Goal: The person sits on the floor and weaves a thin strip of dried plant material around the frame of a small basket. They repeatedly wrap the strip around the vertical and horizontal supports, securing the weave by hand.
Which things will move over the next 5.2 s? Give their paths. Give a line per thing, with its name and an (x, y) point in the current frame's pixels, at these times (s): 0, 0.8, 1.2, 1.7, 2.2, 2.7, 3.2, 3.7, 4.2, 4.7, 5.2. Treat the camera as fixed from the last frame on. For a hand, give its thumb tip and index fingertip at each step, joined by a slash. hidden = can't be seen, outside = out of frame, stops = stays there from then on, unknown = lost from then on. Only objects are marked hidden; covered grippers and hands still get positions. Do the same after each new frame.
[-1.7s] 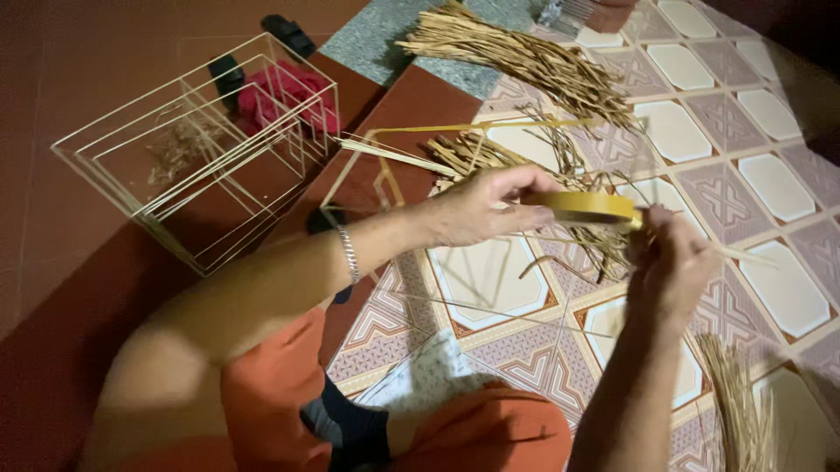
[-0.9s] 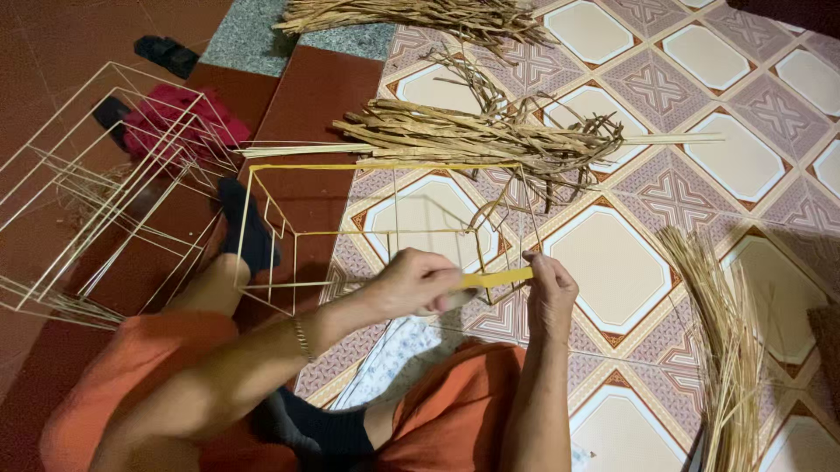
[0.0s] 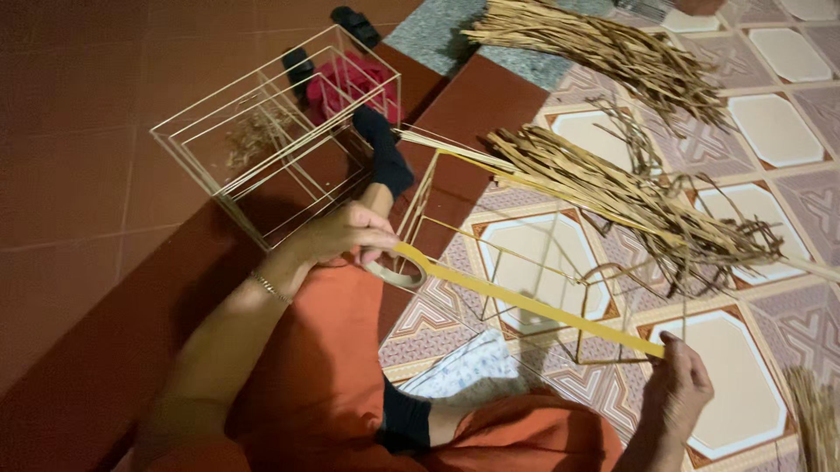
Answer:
rectangular wire basket frame with yellow-taped edges: (545, 260) (539, 255) (541, 255) (546, 273) (545, 278) (541, 278) (541, 279) (541, 280) (543, 277) (542, 274) (547, 279)
left hand: (391, 242)/(390, 254) (397, 247)/(373, 237) (381, 255)/(395, 255) (413, 318)/(410, 307) (408, 320)/(412, 308) (408, 318)/(410, 310) (407, 323)/(410, 312) (408, 318)/(408, 309) (411, 323)/(413, 310) (412, 318)/(413, 307) (407, 311)/(417, 302)
right hand: (677, 344)/(670, 339) (684, 342)/(673, 341) (690, 340)/(685, 335) (710, 360)/(694, 366) (633, 334)/(626, 348) (632, 335)/(620, 341) (696, 342)/(664, 326) (696, 346)/(685, 340) (693, 345)/(676, 335) (698, 337)/(680, 338) (619, 328)/(616, 313)

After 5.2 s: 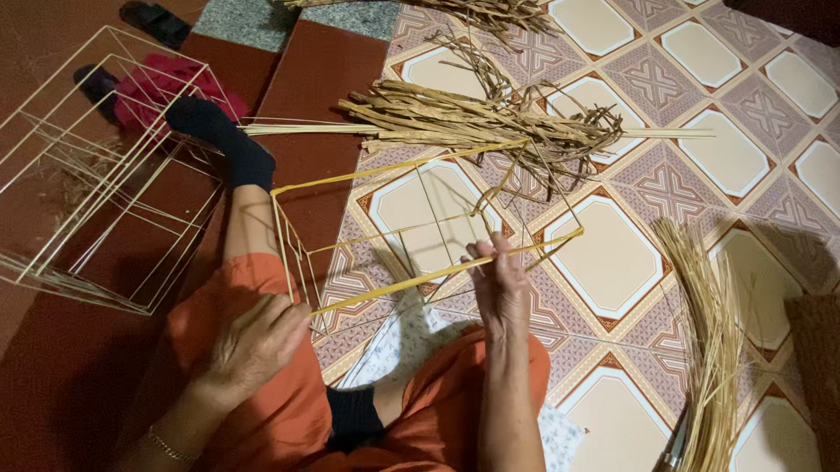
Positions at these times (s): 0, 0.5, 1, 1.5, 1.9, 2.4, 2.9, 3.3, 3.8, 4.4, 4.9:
rectangular wire basket frame with yellow-taped edges: (424, 233) (425, 228) (428, 223) (420, 225) (423, 227) (420, 227) (417, 226) (417, 227) (412, 234) (412, 233) (408, 228)
left hand: (298, 321)/(304, 308) (308, 322)/(307, 308) (309, 318)/(308, 311) (301, 317)/(295, 306) (314, 322)/(306, 321) (312, 320)/(300, 320) (315, 315)/(305, 312) (312, 316)/(308, 312) (303, 312)/(300, 306) (303, 319)/(299, 316) (284, 309)/(281, 307)
right hand: (501, 253)/(496, 240) (490, 259)/(480, 255) (452, 275)/(461, 269) (422, 282)/(420, 275) (402, 293)/(401, 287) (398, 289)/(406, 287) (333, 307)/(338, 302) (324, 308)/(345, 305) (416, 280)/(434, 245) (529, 255)/(546, 244) (529, 261)/(544, 252)

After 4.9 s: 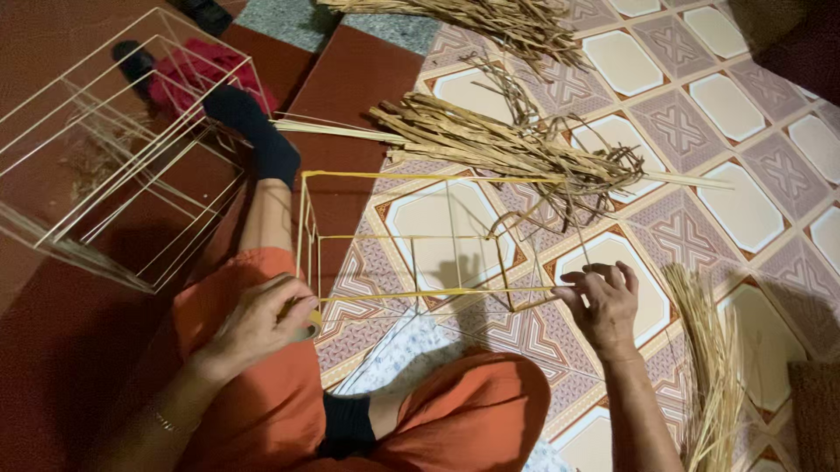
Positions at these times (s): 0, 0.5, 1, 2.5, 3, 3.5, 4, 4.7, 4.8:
roll of yellow tape: (310, 324) (311, 325) (311, 325) (313, 324) (323, 343) (322, 332) (325, 330) (314, 336) (315, 329)
left hand: (312, 304)/(308, 301) (318, 300)/(315, 298) (315, 304)/(315, 299) (320, 300)/(318, 299) (334, 315)/(332, 314) (332, 306)/(330, 305) (331, 301)/(330, 303) (328, 311)/(325, 316) (327, 308)/(324, 314)
right hand: (552, 288)/(568, 282) (550, 288)/(558, 266) (491, 205)/(482, 194) (546, 174)/(553, 176) (451, 189)/(449, 173) (431, 208)/(435, 184) (427, 287)/(433, 274) (559, 282)/(574, 260) (575, 283)/(599, 259)

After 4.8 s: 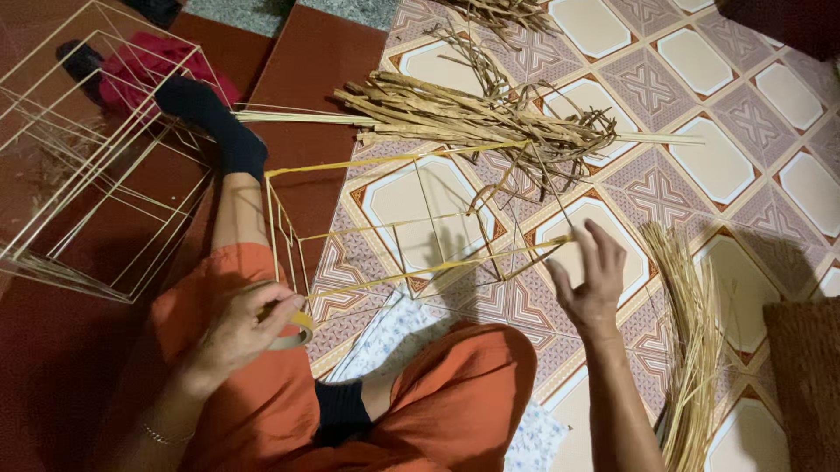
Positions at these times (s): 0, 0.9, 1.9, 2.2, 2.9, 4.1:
rectangular wire basket frame with yellow-taped edges: (413, 226) (416, 227) (463, 221) (466, 222) (464, 219) (434, 228)
roll of yellow tape: (290, 329) (300, 333) (356, 326) (357, 322) hidden hidden
left hand: (300, 306)/(298, 312) (307, 308)/(308, 313) (360, 302)/(357, 297) (361, 302)/(358, 299) (363, 302)/(357, 303) (327, 310)/(325, 306)
right hand: (552, 256)/(574, 230) (569, 237)/(571, 219) (562, 264)/(539, 275) (486, 261)/(471, 259) (444, 269)/(430, 258) (371, 317)/(374, 328)

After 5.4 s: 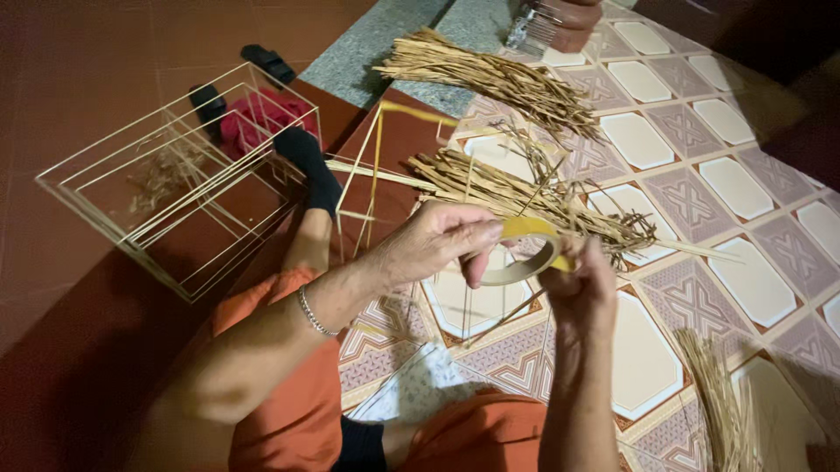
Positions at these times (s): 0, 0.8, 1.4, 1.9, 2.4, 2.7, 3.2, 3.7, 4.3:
rectangular wire basket frame with yellow-taped edges: (453, 223) (472, 234) (465, 236) (461, 237) (468, 234) (473, 233) (474, 244) stops
roll of yellow tape: (514, 250) (362, 245) (315, 237) hidden hidden hidden hidden (323, 261) (323, 261)
left hand: (496, 226)/(506, 246) (376, 218)/(366, 234) (360, 232)/(323, 219) (365, 235)/(363, 231) (376, 238)/(365, 237) (384, 251)/(376, 249) (397, 273)/(391, 264) (450, 266)/(456, 261) (451, 252)/(440, 261)
right hand: (584, 238)/(564, 241) (574, 275)/(571, 266) (575, 276)/(571, 262) (574, 269)/(594, 257) (508, 262)/(524, 264) (570, 269)/(586, 264) (493, 269)/(494, 256) (492, 264)/(484, 252) (583, 270)/(595, 247)

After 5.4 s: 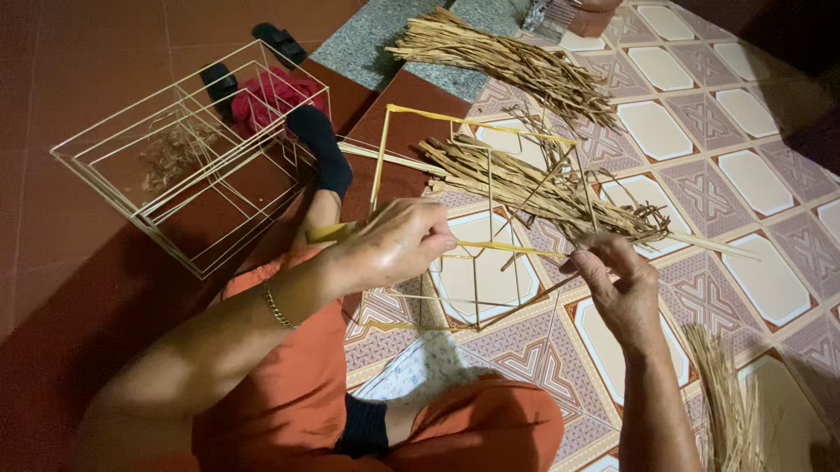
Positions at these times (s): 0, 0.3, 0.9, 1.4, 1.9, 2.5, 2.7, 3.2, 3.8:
rectangular wire basket frame with yellow-taped edges: (475, 220) (476, 218) (478, 221) (482, 220) (472, 218) (461, 216) (469, 213) (495, 224) (502, 261)
roll of yellow tape: (332, 232) (332, 232) (332, 232) (332, 232) (332, 254) (341, 276) (347, 268) (587, 253) (521, 301)
left hand: (454, 238)/(441, 240) (450, 233)/(464, 227) (478, 251)/(477, 263) (390, 212)/(388, 166) (330, 238)/(339, 239) (360, 252)/(356, 256) (350, 250)/(350, 265) (555, 266)/(573, 256) (523, 292)/(513, 305)
right hand: (573, 259)/(575, 248) (559, 251)/(565, 236) (494, 264)/(497, 264) (502, 244)/(507, 265) (504, 246)/(523, 246) (393, 235)/(403, 226) (390, 220)/(402, 225) (660, 256)/(648, 266) (619, 352)/(615, 343)

